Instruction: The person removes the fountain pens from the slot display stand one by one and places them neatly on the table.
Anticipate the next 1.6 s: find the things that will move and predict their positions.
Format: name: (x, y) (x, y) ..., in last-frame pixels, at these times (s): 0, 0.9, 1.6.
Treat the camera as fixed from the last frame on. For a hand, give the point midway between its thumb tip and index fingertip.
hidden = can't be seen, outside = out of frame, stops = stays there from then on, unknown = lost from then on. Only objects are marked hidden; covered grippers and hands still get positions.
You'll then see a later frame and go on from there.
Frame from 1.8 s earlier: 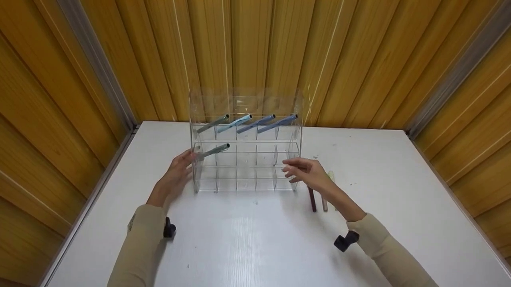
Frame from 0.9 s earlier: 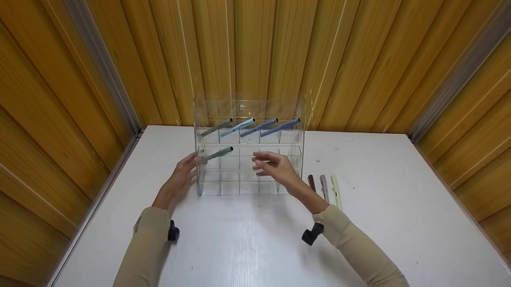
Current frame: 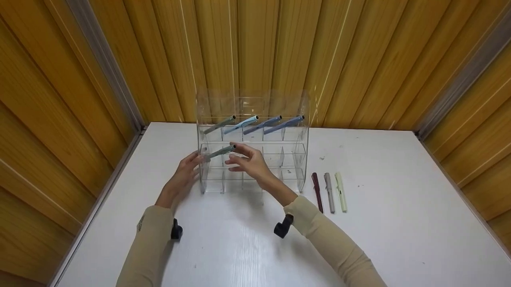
sage green fountain pen: (220, 151) (223, 151) (236, 146)
right hand: (234, 153) (231, 151) (246, 142)

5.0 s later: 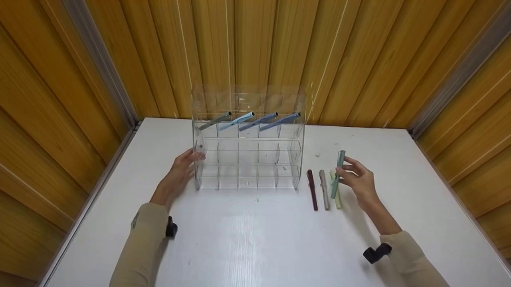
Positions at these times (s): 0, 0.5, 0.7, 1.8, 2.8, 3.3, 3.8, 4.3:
sage green fountain pen: (338, 174) (343, 178) (345, 179) (347, 190) stops
right hand: (344, 166) (350, 170) (351, 171) (350, 183) (351, 181) (348, 176) (329, 165) (316, 150)

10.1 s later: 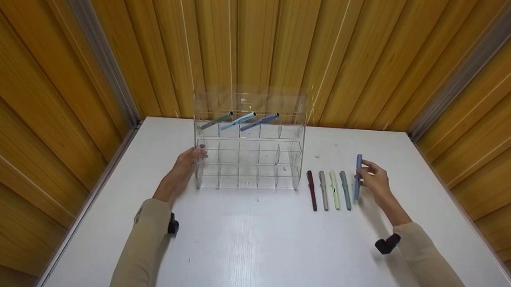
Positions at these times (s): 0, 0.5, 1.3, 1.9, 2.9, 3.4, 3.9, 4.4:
blue fountain pen: (358, 176) (358, 186) (358, 192) stops
right hand: (364, 167) (360, 177) (361, 185) (360, 183) (345, 168) (324, 166) (310, 152) (292, 132)

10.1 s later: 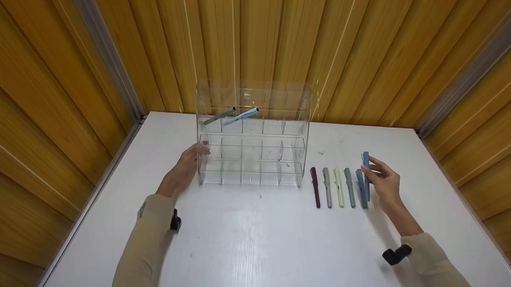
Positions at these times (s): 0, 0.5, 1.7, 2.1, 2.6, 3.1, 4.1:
blue fountain pen: (366, 176) (373, 182) (373, 189) stops
right hand: (370, 165) (378, 169) (376, 180) (377, 180) (382, 179) (379, 172) (320, 149)

